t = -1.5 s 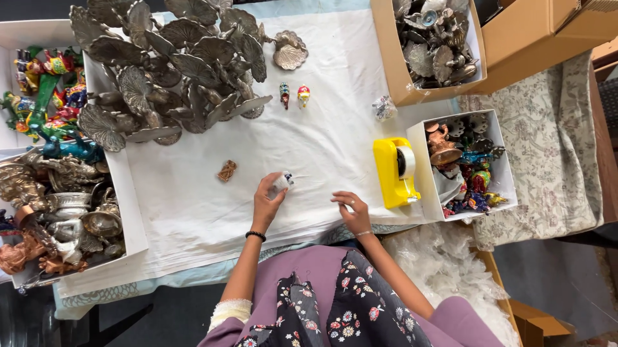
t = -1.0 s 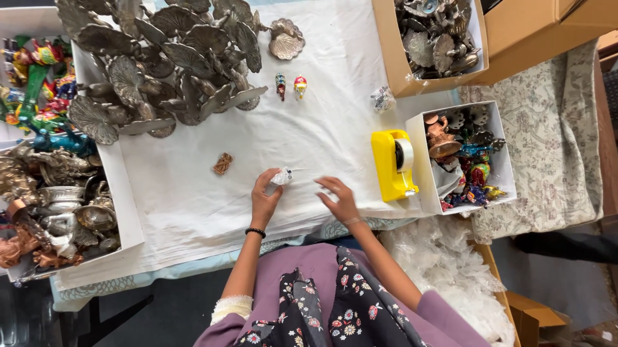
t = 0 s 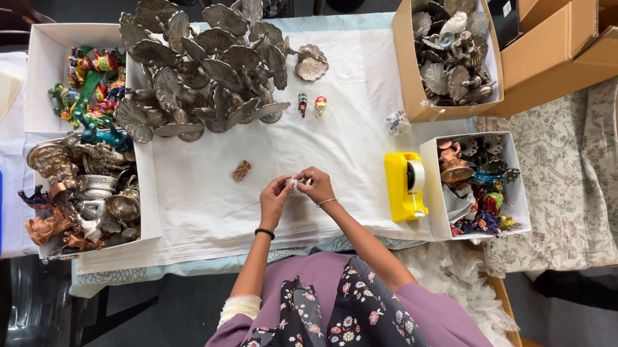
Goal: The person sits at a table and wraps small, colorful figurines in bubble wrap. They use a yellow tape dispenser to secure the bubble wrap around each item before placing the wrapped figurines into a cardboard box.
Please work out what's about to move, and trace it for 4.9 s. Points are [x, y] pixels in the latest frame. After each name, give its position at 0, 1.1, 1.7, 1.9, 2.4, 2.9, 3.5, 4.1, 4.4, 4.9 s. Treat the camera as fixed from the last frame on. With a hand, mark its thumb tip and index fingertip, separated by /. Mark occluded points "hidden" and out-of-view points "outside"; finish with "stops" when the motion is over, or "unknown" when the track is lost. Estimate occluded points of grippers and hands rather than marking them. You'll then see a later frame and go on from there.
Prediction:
right hand: [297, 182]/[296, 177] [299, 207]/[292, 192] [352, 215]/[348, 208] [433, 213]/[436, 204] [425, 211]/[434, 200] [421, 210]/[429, 206] [426, 208]/[424, 207] [423, 216]/[425, 207] [422, 218]/[427, 211] [419, 219]/[426, 215]

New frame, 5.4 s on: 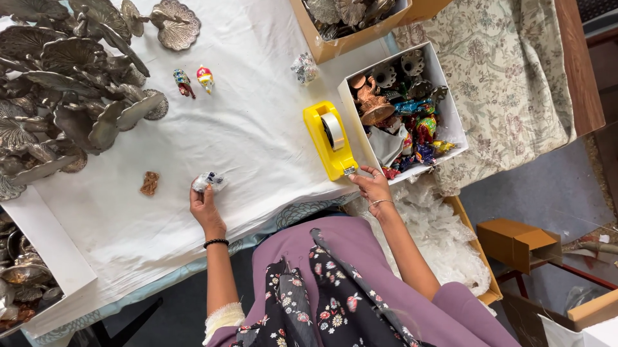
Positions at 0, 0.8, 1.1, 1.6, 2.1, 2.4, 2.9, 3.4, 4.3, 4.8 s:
small bubble-wrapped blue and white figurine: [209, 181] [208, 182] [208, 182] [208, 183] [208, 183] [208, 184] [208, 184] [223, 179] stops
left hand: [209, 185]/[200, 176] [209, 186]/[201, 176] [209, 186]/[200, 177] [209, 186]/[200, 177] [208, 187]/[200, 178] [209, 187]/[200, 178] [208, 187]/[199, 178] [222, 183]/[215, 172] [218, 186]/[210, 175] [218, 187]/[210, 175]
right hand: [351, 178]/[361, 167] [354, 178]/[360, 165] [354, 177]/[358, 164] [350, 179]/[358, 163] [347, 180]/[359, 159] [347, 180]/[360, 160] [350, 191]/[362, 175] [300, 190]/[308, 175] [221, 177]/[240, 165] [225, 179]/[240, 167]

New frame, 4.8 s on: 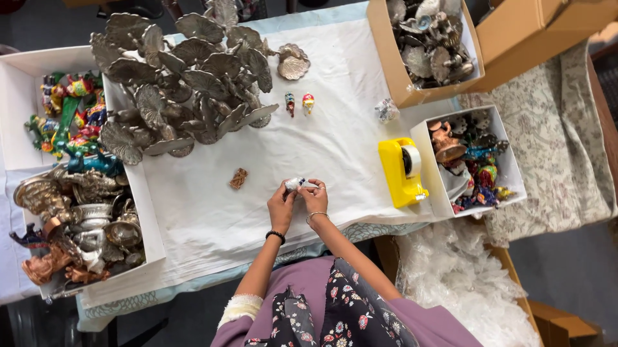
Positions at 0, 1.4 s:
small bubble-wrapped blue and white figurine: [299, 184] [303, 169]
left hand: [295, 190]/[290, 179] [311, 178]/[300, 163]
right hand: [298, 186]/[310, 180] [323, 187]/[317, 191]

